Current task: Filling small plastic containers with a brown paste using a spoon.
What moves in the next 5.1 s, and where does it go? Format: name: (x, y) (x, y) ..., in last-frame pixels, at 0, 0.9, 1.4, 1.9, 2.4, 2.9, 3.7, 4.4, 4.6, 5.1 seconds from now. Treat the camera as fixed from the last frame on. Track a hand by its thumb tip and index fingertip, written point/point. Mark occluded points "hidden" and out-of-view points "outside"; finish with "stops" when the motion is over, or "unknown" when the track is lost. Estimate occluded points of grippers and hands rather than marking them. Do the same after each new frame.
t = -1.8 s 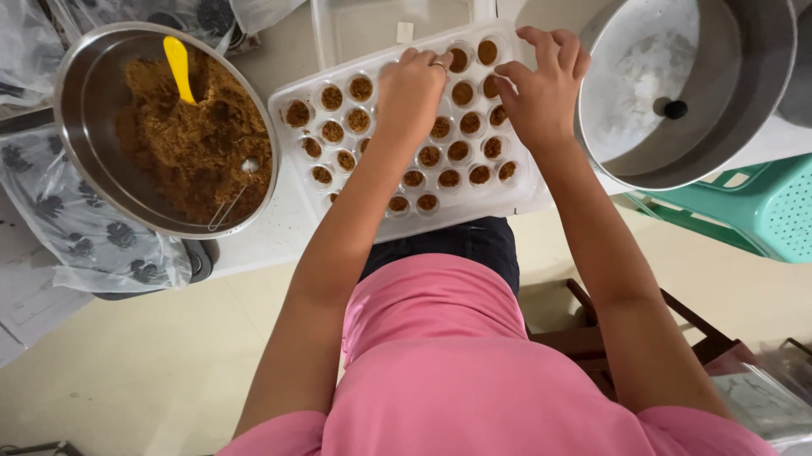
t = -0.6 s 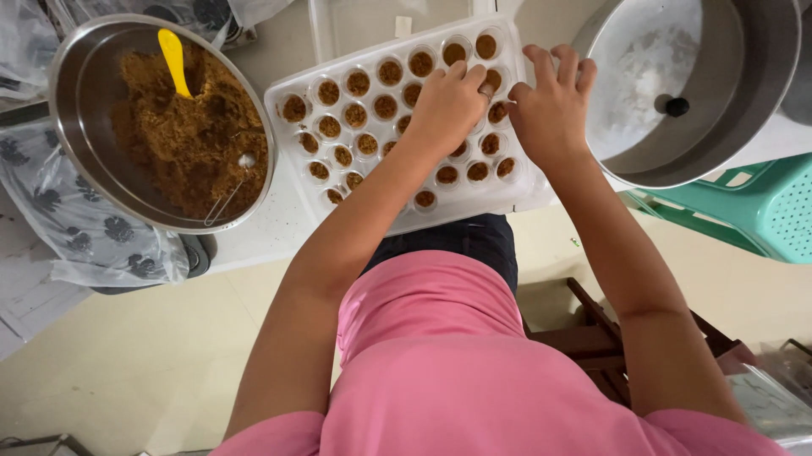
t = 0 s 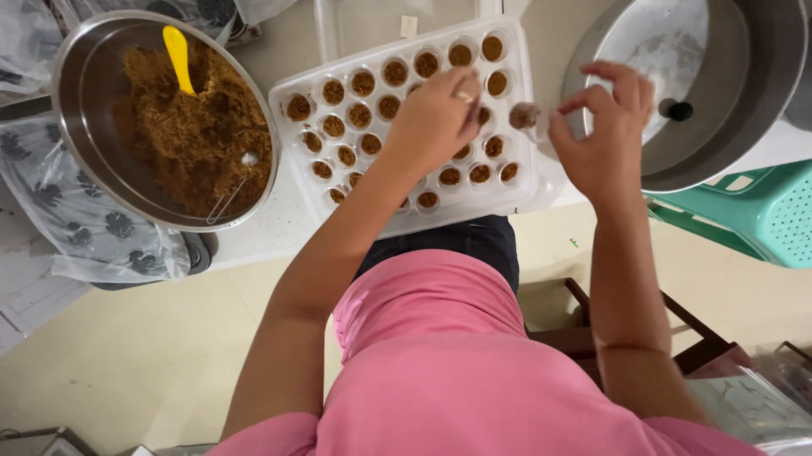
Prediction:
small clear cup of brown paste: (528, 118) (463, 185) (470, 197) (469, 209) (469, 225) (438, 245) (444, 325) (430, 293) (422, 279) (400, 248)
small clear cup of brown paste: (481, 115) (439, 180) (447, 206) (447, 214) (442, 219) (433, 225) (262, 221) (261, 249) (345, 291) (347, 311)
left hand: (473, 109)/(474, 88) (409, 165)/(445, 156) (449, 236)/(463, 179) (453, 244)/(468, 182) (449, 246)/(460, 194) (443, 247)/(454, 203) (250, 235)/(292, 214) (268, 281)/(267, 221) (363, 311)/(347, 277) (366, 320)/(364, 307)
right hand: (552, 122)/(558, 121) (475, 176)/(485, 176) (488, 181)/(496, 187) (488, 191)/(501, 200) (489, 205)/(502, 220) (444, 233)/(461, 240) (450, 305)/(455, 307) (471, 264)/(413, 280) (410, 333)/(388, 262) (385, 261)/(368, 221)

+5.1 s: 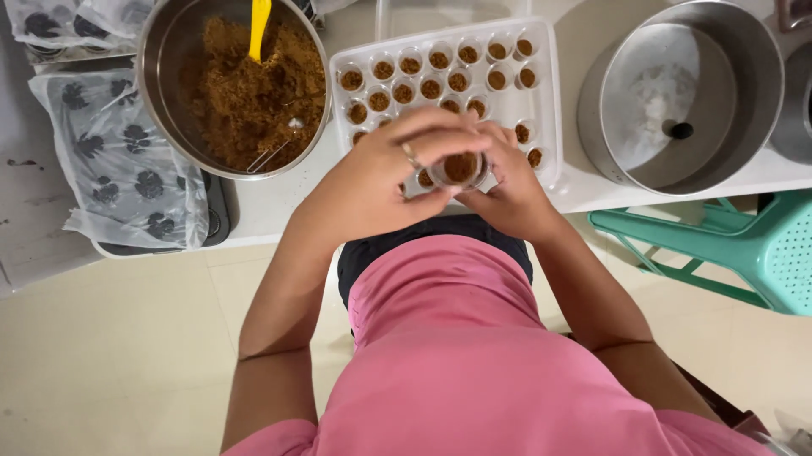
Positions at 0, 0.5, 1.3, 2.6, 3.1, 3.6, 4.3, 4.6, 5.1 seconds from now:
small clear cup of brown paste: (467, 175) (483, 184) hidden (481, 155) (476, 155) (476, 151) (503, 180) (512, 191) (551, 182)
small clear cup of brown paste: (457, 166) (473, 179) (475, 168) (470, 162) (473, 155) (468, 151) (483, 168) (501, 182) (507, 177)
left hand: (461, 190)/(483, 145) (467, 214)/(502, 157) (473, 201)/(500, 145) (498, 193)/(500, 153) (512, 171)/(506, 130) (502, 170)/(499, 133) (513, 200)/(513, 140) (536, 219)/(522, 152) (530, 211)/(529, 164)
right hand: (449, 191)/(449, 138) (453, 195)/(453, 142) (455, 196)/(452, 145) (515, 177)/(465, 132) (507, 174)/(457, 142) (494, 166)/(449, 136) (487, 209)/(510, 126) (498, 216)/(574, 146) (499, 202)/(557, 135)

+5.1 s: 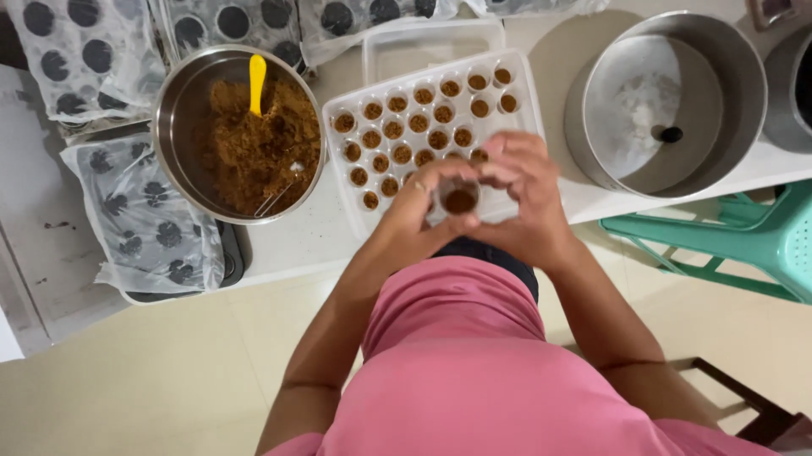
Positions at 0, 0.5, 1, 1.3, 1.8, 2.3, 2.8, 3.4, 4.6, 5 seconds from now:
small clear cup of brown paste: (492, 198) (526, 177) (514, 124) (508, 122) (510, 128) stops
small clear cup of brown paste: (458, 196) (430, 103) (492, 126) (490, 124) (488, 128) (485, 131) stops
small clear cup of brown paste: (504, 154) (504, 154) (504, 154) (504, 154) (504, 154) (504, 154) (504, 154) (513, 149) (507, 172) (512, 169)
small clear cup of brown paste: (476, 158) (476, 158) (476, 158) (476, 158) (476, 158) (476, 158) (479, 157) (482, 156) (485, 172) (475, 173)
left hand: (481, 225)/(478, 183) (436, 98)/(442, 64) (486, 132)/(501, 112) (480, 126)/(492, 115) (479, 135)/(497, 114) (482, 131)/(480, 131) (485, 154)/(476, 156) (478, 145)/(478, 139) (478, 189)/(489, 148) (472, 191)/(481, 151)
right hand: (458, 219)/(493, 155) (528, 190)/(531, 138) (516, 145)/(518, 109) (510, 141)/(510, 109) (511, 149)/(509, 119) (515, 137)/(516, 133) (518, 158)/(510, 155) (522, 148)/(526, 142) (517, 152)/(529, 156) (531, 152)/(540, 157)

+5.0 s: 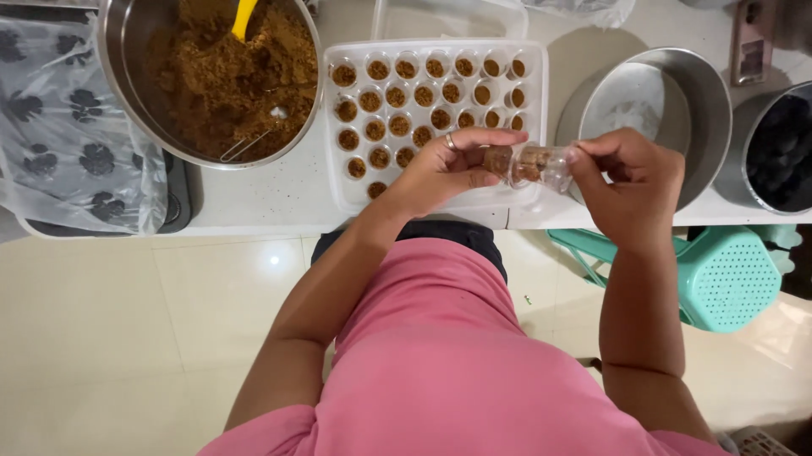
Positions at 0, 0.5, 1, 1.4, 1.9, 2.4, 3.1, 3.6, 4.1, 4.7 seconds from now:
small clear cup of brown paste: (547, 166) (530, 157) (537, 160) (543, 155) (536, 164) (530, 167) (500, 174) (463, 159) (471, 160) (481, 161)
small clear cup of brown paste: (504, 162) (506, 155) (509, 161) (519, 159) (512, 165) (464, 157) (500, 164) (479, 150) (483, 149) (489, 149)
left hand: (495, 181)/(516, 140) (498, 176)/(518, 132) (498, 181)/(515, 135) (502, 174)/(523, 136) (499, 181)/(519, 139) (472, 178)/(490, 137) (522, 209)/(516, 138) (480, 151)/(475, 91) (506, 184)/(506, 167) (486, 165)/(502, 111)
right hand: (571, 151)/(578, 159) (554, 140)/(563, 152) (549, 145)/(558, 156) (557, 140)/(563, 148) (550, 146)/(561, 155) (548, 158)/(560, 165) (543, 163)/(486, 131) (460, 175)/(476, 135) (447, 203)/(438, 174) (463, 178)/(483, 130)

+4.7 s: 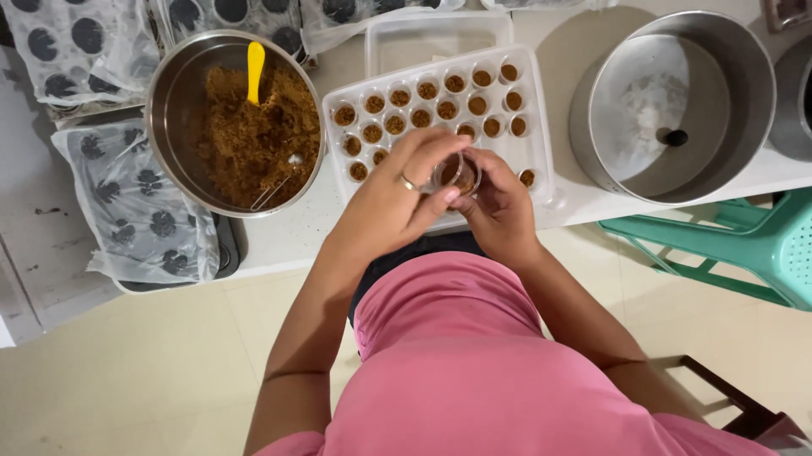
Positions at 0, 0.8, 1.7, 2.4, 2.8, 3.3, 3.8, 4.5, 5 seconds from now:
small clear cup of brown paste: (464, 181) (472, 188) (486, 192) (525, 195) (580, 206) (569, 200) (536, 162) (523, 169) (521, 169)
small clear cup of brown paste: (454, 174) (464, 186) (482, 190) (534, 195) (510, 177) (487, 180) (494, 158) (495, 168) (497, 169)
left hand: (460, 187)/(463, 138) (478, 200)/(491, 157) (502, 207)/(523, 161) (579, 217)/(594, 180) (522, 191)/(544, 153) (507, 189)/(501, 159) (512, 182)/(520, 148) (500, 175)/(513, 164) (501, 173)/(514, 162)
right hand: (451, 199)/(462, 153) (456, 199)/(464, 156) (483, 205)/(486, 163) (532, 213)/(547, 177) (582, 229)/(606, 186) (569, 220)/(585, 183) (549, 188)/(551, 154) (539, 193)/(534, 167) (536, 194)/(531, 164)

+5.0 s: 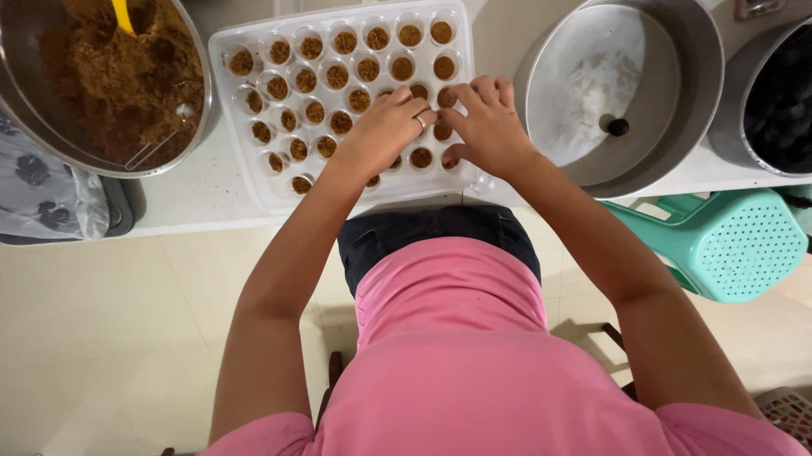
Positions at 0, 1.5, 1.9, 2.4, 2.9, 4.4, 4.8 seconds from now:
small clear cup of brown paste: (450, 160) (474, 185) (484, 183) (469, 197) (400, 201) (274, 192) (272, 186)
small clear cup of brown paste: (421, 157) (421, 157) (424, 172) (420, 181) (390, 193) (295, 182) (290, 183)
left hand: (412, 131)/(426, 119) (432, 186)/(407, 168) (428, 192)/(411, 178) (426, 199)/(422, 158) (419, 212)/(406, 170) (324, 202)/(314, 151) (318, 208)/(313, 163)
right hand: (450, 159)/(444, 122) (465, 201)/(486, 177) (480, 203)/(499, 173) (476, 225)/(483, 179) (411, 221)/(393, 183) (293, 221)/(277, 183) (301, 206)/(254, 165)

